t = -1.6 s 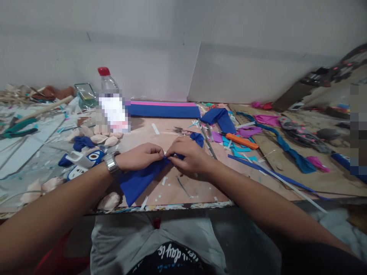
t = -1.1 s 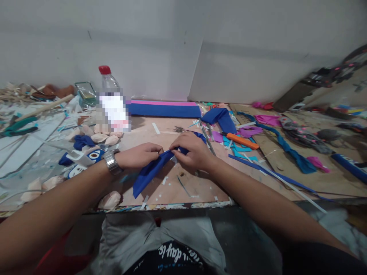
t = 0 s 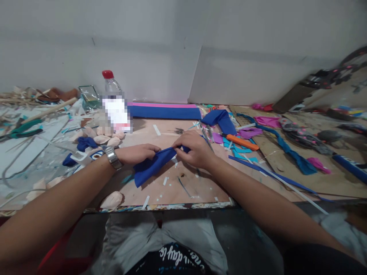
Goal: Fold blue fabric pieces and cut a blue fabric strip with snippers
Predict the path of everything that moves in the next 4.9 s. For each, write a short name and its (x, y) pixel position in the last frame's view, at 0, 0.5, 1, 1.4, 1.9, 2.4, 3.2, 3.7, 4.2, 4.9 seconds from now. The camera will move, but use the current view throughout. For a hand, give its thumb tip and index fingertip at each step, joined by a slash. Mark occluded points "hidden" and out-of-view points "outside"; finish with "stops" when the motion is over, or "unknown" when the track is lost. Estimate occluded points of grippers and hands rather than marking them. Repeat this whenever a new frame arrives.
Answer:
blue fabric strip: (165, 157) (165, 160) (164, 161) (167, 162) (168, 160) (169, 156) (169, 156) (171, 156) (173, 159) (174, 160)
left hand: (154, 158)/(162, 160) (171, 154)/(162, 161) (170, 155)/(165, 160) (170, 155)/(166, 160) (168, 155)/(168, 158) (166, 154)/(163, 157) (160, 154)/(159, 155) (163, 153)/(164, 154) (167, 156)/(166, 159) (166, 158)/(166, 161)
right hand: (176, 148)/(173, 149) (170, 154)/(169, 154) (170, 155)/(169, 156) (171, 155)/(170, 156) (172, 154)/(171, 155) (171, 153)/(169, 149) (172, 152)/(170, 151) (171, 156)/(169, 151) (172, 156)/(172, 157) (171, 156)/(168, 156)

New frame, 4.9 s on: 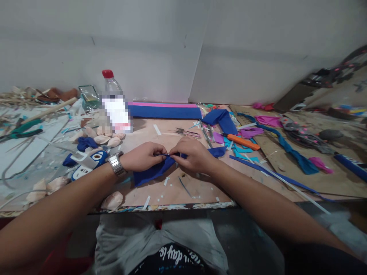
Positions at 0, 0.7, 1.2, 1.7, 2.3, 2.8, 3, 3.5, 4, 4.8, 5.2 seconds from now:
blue fabric strip: (175, 160) (177, 160) (179, 159) (182, 159) (182, 159) (182, 158) (182, 157) (183, 158) (183, 156) (183, 160) (183, 160)
left hand: (167, 158)/(166, 161) (169, 155)/(165, 161) (167, 155)/(167, 158) (167, 156)/(167, 158) (164, 157)/(166, 158) (163, 156)/(164, 157) (161, 155)/(163, 155) (161, 156)/(164, 157) (155, 148)/(157, 150) (168, 159)/(167, 163) (162, 158)/(164, 164)

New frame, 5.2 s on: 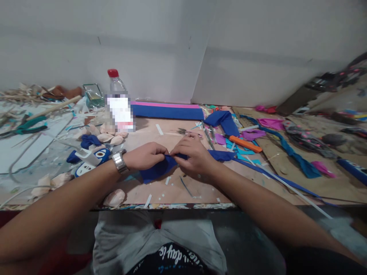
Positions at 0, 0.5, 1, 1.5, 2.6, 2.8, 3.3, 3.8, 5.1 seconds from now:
left hand: (164, 158)/(166, 164) (171, 155)/(166, 162) (170, 157)/(168, 160) (168, 154)/(167, 158) (167, 158)/(167, 163) (164, 159)/(166, 163) (171, 157)/(167, 162) stops

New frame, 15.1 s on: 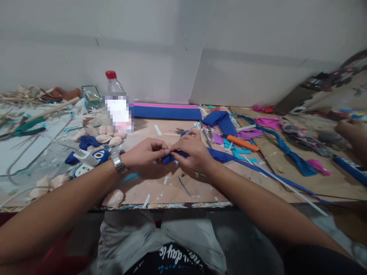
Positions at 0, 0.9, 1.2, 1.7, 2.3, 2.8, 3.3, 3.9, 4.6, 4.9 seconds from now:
left hand: (172, 151)/(168, 158) (169, 153)/(168, 156) (168, 153)/(169, 156) (167, 153)/(168, 156) (167, 157)/(166, 158) (169, 156)/(168, 159) (170, 153)/(165, 158) (169, 153)/(166, 159) (171, 148)/(165, 157) (171, 149)/(168, 154)

